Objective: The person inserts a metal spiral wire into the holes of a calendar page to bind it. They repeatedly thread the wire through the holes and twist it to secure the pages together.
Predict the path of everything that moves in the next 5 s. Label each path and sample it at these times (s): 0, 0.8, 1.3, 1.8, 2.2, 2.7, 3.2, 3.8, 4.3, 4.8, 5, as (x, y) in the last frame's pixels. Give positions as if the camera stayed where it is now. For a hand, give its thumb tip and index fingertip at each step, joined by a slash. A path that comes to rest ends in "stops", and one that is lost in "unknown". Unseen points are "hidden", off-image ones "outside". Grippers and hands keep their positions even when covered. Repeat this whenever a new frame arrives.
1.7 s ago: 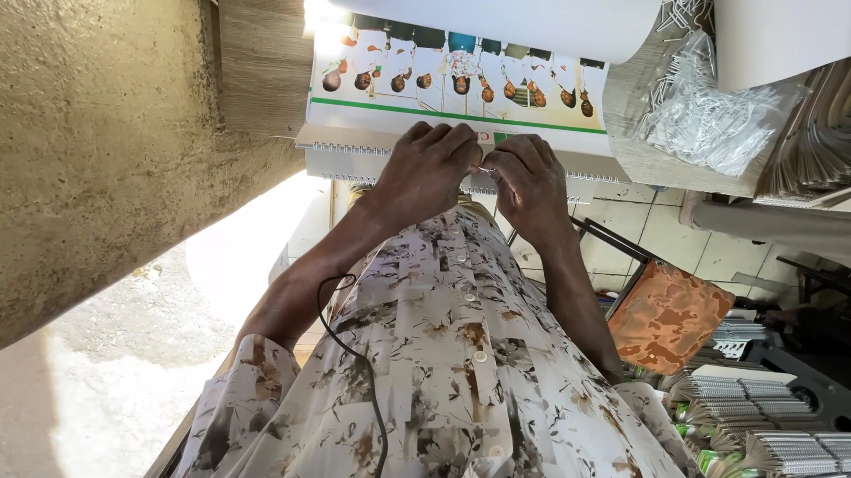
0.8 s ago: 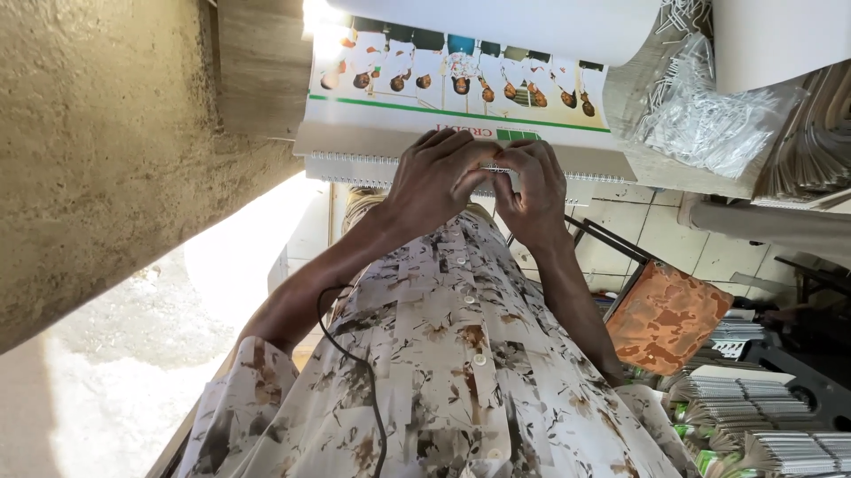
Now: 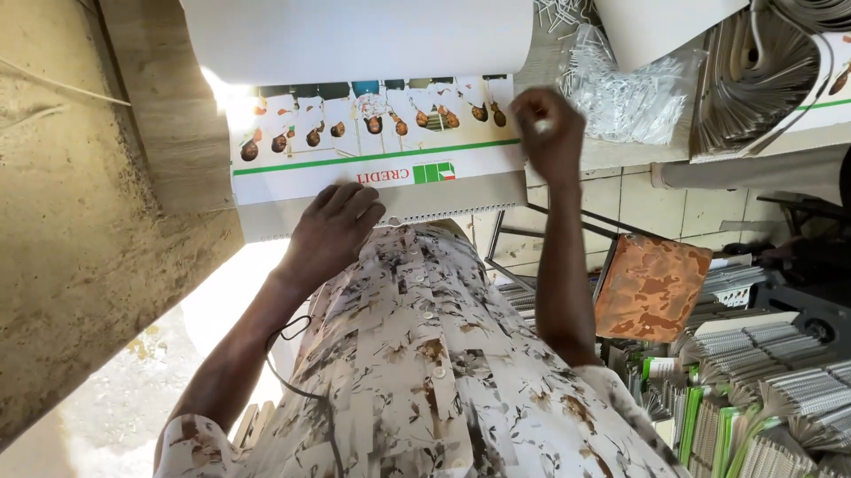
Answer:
spiral-bound photo calendar: (376, 138) (376, 144) (367, 150) (359, 147) (353, 149) (353, 150) (350, 149) (348, 147) (336, 138) stops
white wire hanger hook: hidden hidden (600, 63) (415, 193) (406, 210) (395, 214) (392, 209) (402, 192) (394, 171) stops
left hand: (372, 220)/(372, 211) (368, 228)/(366, 206) (378, 199)/(387, 170) (360, 214)/(366, 211) (364, 208)/(363, 216) (355, 206)/(359, 214) (341, 196)/(349, 205) (378, 190)/(384, 197) (370, 160)/(376, 163) (355, 160)/(371, 160) (359, 165)/(375, 164)
right hand: (512, 106)/(507, 107) (537, 48)/(541, 40) (604, 69)/(604, 65) (434, 188)/(432, 192) (421, 210)/(422, 212) (410, 213)/(412, 217) (384, 220)/(392, 203) (409, 185)/(409, 191) (404, 165)/(398, 171) stops

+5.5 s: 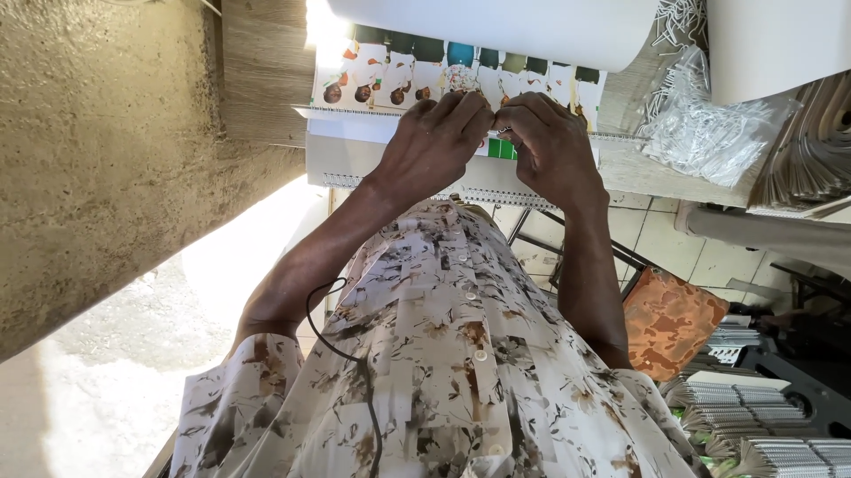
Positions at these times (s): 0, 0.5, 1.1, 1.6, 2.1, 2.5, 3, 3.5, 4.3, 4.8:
spiral-bound photo calendar: (457, 82) (457, 83) (453, 86) (443, 82) (463, 73) (507, 69) outside outside (490, 19) (490, 19)
spiral-bound photo calendar: (346, 153) (346, 153) (346, 153) (346, 153) (346, 153) (346, 153) (346, 153) (346, 153) (455, 101) (451, 104)
white wire hanger hook: hidden hidden hidden hidden hidden hidden hidden (675, 42) (496, 176) (461, 182)
left hand: (467, 118)/(479, 123) (453, 118)/(475, 123) (450, 120)/(474, 123) (471, 115)/(472, 129) (464, 121)/(494, 112) (438, 75)/(461, 72) (482, 9)/outside (452, 18)/outside (435, 167)/(438, 177) (439, 165)/(433, 172)
right hand: (506, 124)/(496, 131) (520, 136)/(496, 128) (523, 131)/(494, 124) (501, 133)/(500, 121) (499, 133)/(516, 114) (666, 129)/(652, 88) (649, 14)/(651, 34) (673, 53)/(677, 37) (505, 173)/(510, 176) (467, 181)/(469, 184)

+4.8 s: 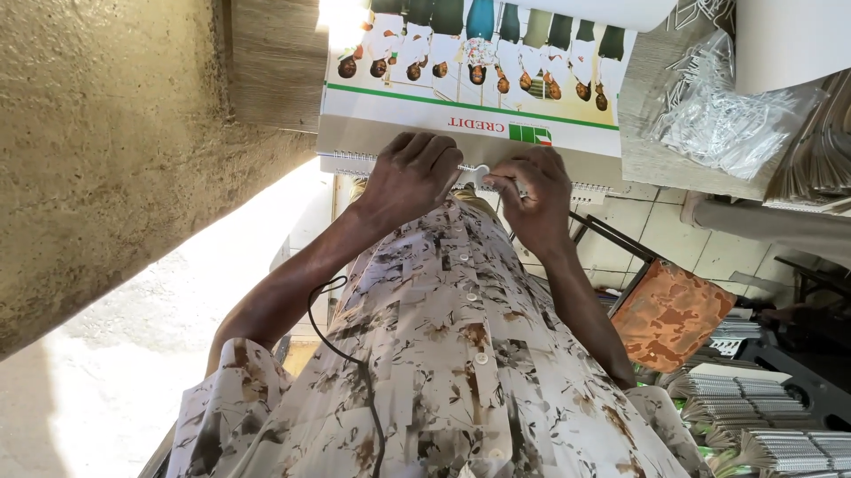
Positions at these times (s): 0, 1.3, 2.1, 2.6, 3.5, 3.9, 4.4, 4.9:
spiral-bound photo calendar: (475, 90) (486, 77) (487, 72) (493, 66) outside outside (529, 1) (529, 1)
spiral-bound photo calendar: hidden (363, 151) (363, 151) (363, 151) (363, 151) (363, 151) (493, 102) (492, 98)
white wire hanger hook: (480, 171) (510, 147) (524, 143) (515, 131) hidden hidden hidden hidden
left hand: (458, 154)/(451, 161) (487, 136)/(492, 151) (493, 125)/(496, 141) (522, 144)/(519, 112) unknown
right hand: (487, 171)/(489, 174) (512, 148)/(510, 146) (516, 139)/(518, 134) (517, 136)/(516, 131) (692, 35)/(687, 41) (668, 8)/(670, 26) (672, 59)/(670, 65) (556, 169)/(546, 169)

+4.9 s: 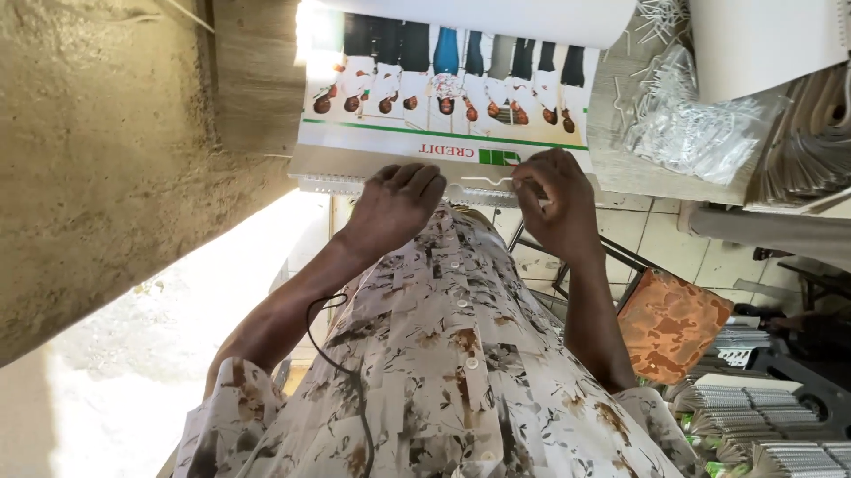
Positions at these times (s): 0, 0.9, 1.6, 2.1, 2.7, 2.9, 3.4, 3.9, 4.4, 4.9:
spiral-bound photo calendar: (447, 113) (431, 115) (428, 116) (438, 111) (425, 106) (420, 102) (412, 106) (417, 105) (433, 101) (458, 104)
white wire hanger hook: (495, 181) (465, 190) (443, 180) (473, 179) (473, 172) (472, 171) (471, 166) (480, 169) (467, 164) (469, 162)
left hand: (430, 185)/(435, 187) (436, 182)/(433, 187) (410, 167)/(414, 183) (451, 172)/(465, 177) (438, 169)/(463, 173) (438, 166)/(460, 174) (462, 168)/(460, 172) (467, 171)/(462, 170) (473, 176)/(475, 143) (434, 157)/(438, 154)
right hand: (525, 179)/(514, 179) (493, 196)/(482, 199) (465, 188)/(458, 188) (478, 172)/(478, 179) (480, 169)/(473, 169) (478, 170)/(472, 169) (477, 167)/(473, 174) (479, 167)/(479, 168) (477, 164)/(480, 149) (487, 160)/(488, 151)

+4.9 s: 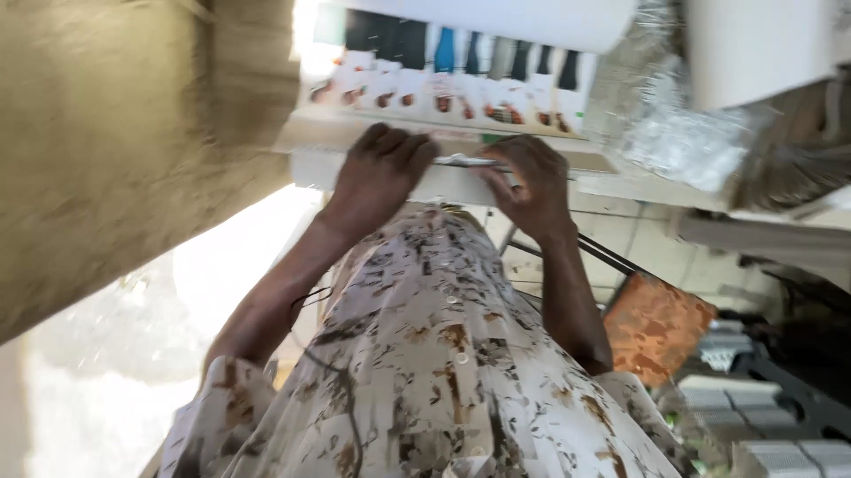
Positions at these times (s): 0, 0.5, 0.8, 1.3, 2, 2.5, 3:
spiral-bound photo calendar: (445, 96) outside (474, 18) (480, 14) stops
spiral-bound photo calendar: (319, 173) (319, 173) (319, 173) (433, 104) (429, 95) (427, 94) (420, 97)
white wire hanger hook: hidden hidden hidden (513, 140) (484, 175) (471, 164) (443, 167)
left hand: (424, 154)/(428, 150) (474, 63)/(498, 26) (429, 62)/(461, 6) (419, 225)/(418, 222) (419, 169)/(423, 159) (417, 158)/(419, 164) (408, 156)/(410, 162)
right hand: (477, 157)/(478, 149) (611, 119)/(611, 123) (618, 117)/(619, 125) (524, 153)/(524, 146) (497, 174)/(497, 177) (483, 169)/(483, 171) (459, 169)/(453, 173)

